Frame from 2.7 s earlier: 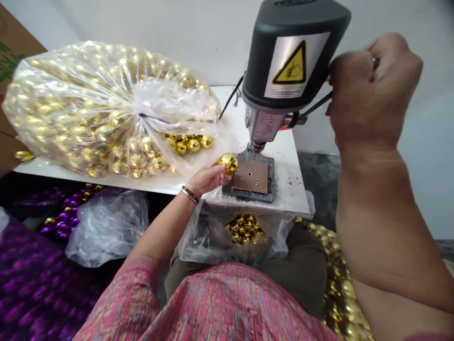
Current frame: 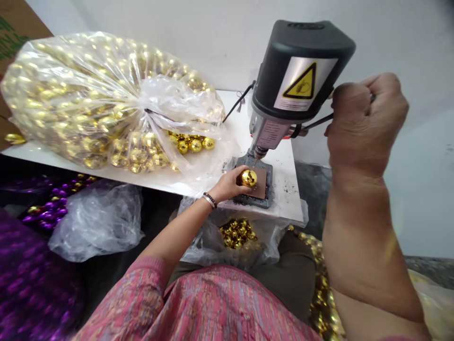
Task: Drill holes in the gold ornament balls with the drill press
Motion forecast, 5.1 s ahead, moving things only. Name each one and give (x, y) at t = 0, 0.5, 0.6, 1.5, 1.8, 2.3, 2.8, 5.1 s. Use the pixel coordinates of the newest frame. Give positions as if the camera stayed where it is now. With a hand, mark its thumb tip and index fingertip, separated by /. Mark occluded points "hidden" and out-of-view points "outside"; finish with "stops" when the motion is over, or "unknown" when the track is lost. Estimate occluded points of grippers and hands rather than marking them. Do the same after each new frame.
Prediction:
drill press lever with red knob: (349, 108) (351, 102) (351, 100) (354, 89) (355, 93) (338, 141) (320, 162) hidden
left hand: (250, 192)/(253, 172) (197, 147)/(196, 142) (202, 149)/(197, 143) (250, 177)/(246, 168) (251, 184)/(250, 166) (253, 185)/(253, 166) (253, 185)/(254, 168) (249, 176)/(246, 164)

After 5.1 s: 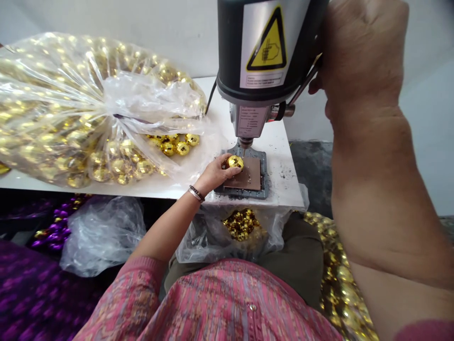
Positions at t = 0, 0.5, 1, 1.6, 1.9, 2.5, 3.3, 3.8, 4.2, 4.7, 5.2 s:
drill press lever with red knob: hidden (336, 39) (320, 125) (306, 144) (298, 152) (313, 122) (342, 67) (340, 62) (341, 62) (341, 63) (339, 75)
gold ornament ball: (236, 165) (243, 166) (243, 165) (244, 166) (244, 166) (247, 187) hidden hidden hidden hidden hidden
gold ornament ball: hidden hidden hidden hidden hidden hidden (200, 156) (234, 163) (239, 164) (245, 167) (243, 165)
left hand: (240, 168)/(236, 156) (246, 175)/(243, 156) (247, 176)/(242, 155) (248, 176)/(244, 158) (247, 175)/(244, 157) (240, 194)/(243, 176) (204, 164)/(202, 145) (239, 171)/(234, 156) (241, 174)/(239, 155) (248, 175)/(244, 156) (246, 175)/(242, 157)

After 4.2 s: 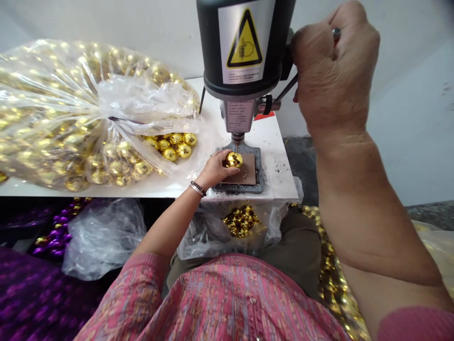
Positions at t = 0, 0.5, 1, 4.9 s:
drill press lever with red knob: (316, 57) (316, 58) (314, 69) (311, 40)
right hand: (306, 26)/(316, 48) (306, 29)/(317, 47) (303, 46)/(317, 63) outside/(324, 27)

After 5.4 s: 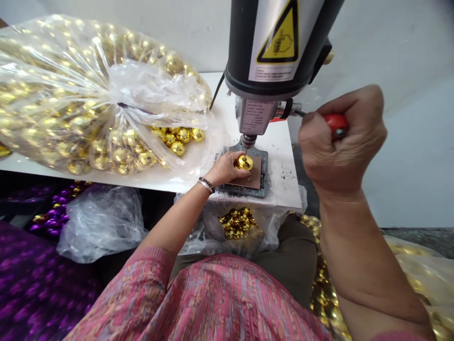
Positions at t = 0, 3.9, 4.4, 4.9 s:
drill press lever with red knob: (329, 123) hidden hidden (351, 41)
gold ornament ball: hidden (236, 158) (240, 161) (244, 162)
left hand: (248, 173)/(246, 157) (244, 162)/(233, 153) (247, 170)/(238, 154) (248, 175)/(242, 156)

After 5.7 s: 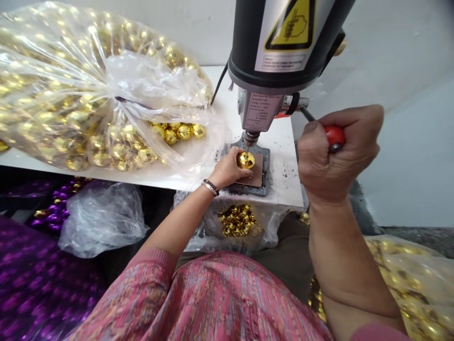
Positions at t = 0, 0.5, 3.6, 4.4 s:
drill press lever with red knob: (328, 134) (318, 144) (363, 24) (327, 135)
gold ornament ball: (199, 131) (199, 131) (246, 161) (246, 162)
right hand: (312, 128)/(313, 128) (308, 139)/(306, 137) outside/(370, 16) (308, 130)/(313, 131)

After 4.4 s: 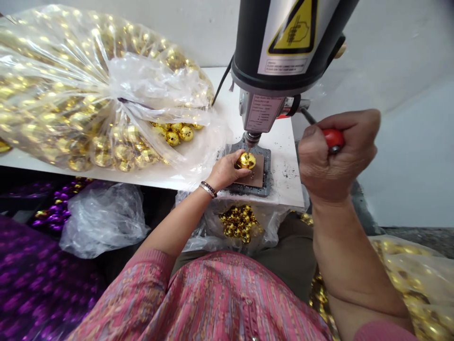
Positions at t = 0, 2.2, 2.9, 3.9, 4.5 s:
drill press lever with red knob: (328, 135) (355, 90) (368, 34) (368, 47) (330, 133)
gold ornament ball: (186, 134) (203, 138) (239, 160) (247, 162) (248, 161)
left hand: (249, 172)/(246, 151) (209, 137)/(207, 132) (241, 170)/(242, 153) (251, 171)/(249, 153) (250, 171)/(250, 153)
right hand: (310, 131)/(314, 132) (347, 73)/(346, 90) outside/(364, 24) outside/(375, 21) (316, 124)/(318, 127)

